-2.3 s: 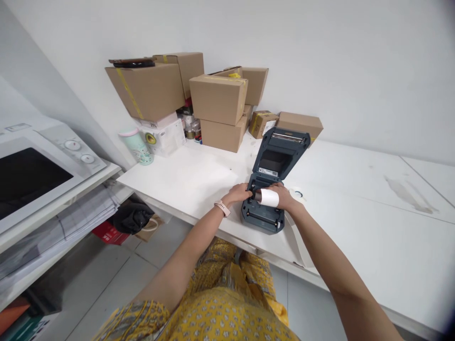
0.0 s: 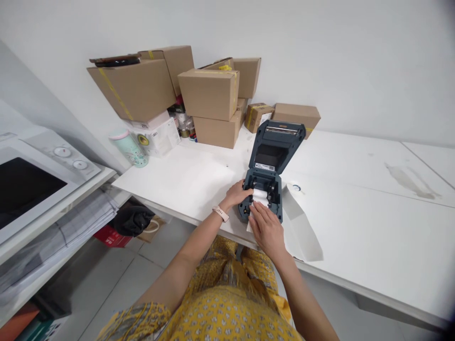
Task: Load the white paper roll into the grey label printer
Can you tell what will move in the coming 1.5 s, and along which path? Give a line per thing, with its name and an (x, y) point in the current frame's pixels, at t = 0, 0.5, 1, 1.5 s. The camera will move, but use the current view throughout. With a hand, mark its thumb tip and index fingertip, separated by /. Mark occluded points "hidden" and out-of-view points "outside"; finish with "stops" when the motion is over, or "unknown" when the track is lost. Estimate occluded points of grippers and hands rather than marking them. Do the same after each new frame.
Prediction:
grey label printer with hinged lid: (267, 173) (267, 173) (268, 174) (271, 190)
left hand: (253, 191)/(251, 186) (255, 190)/(251, 186) (283, 126)/(278, 114) (264, 177)/(274, 170)
right hand: (251, 218)/(249, 207) (251, 220)/(248, 207) (252, 239)/(250, 223) (255, 244)/(250, 236)

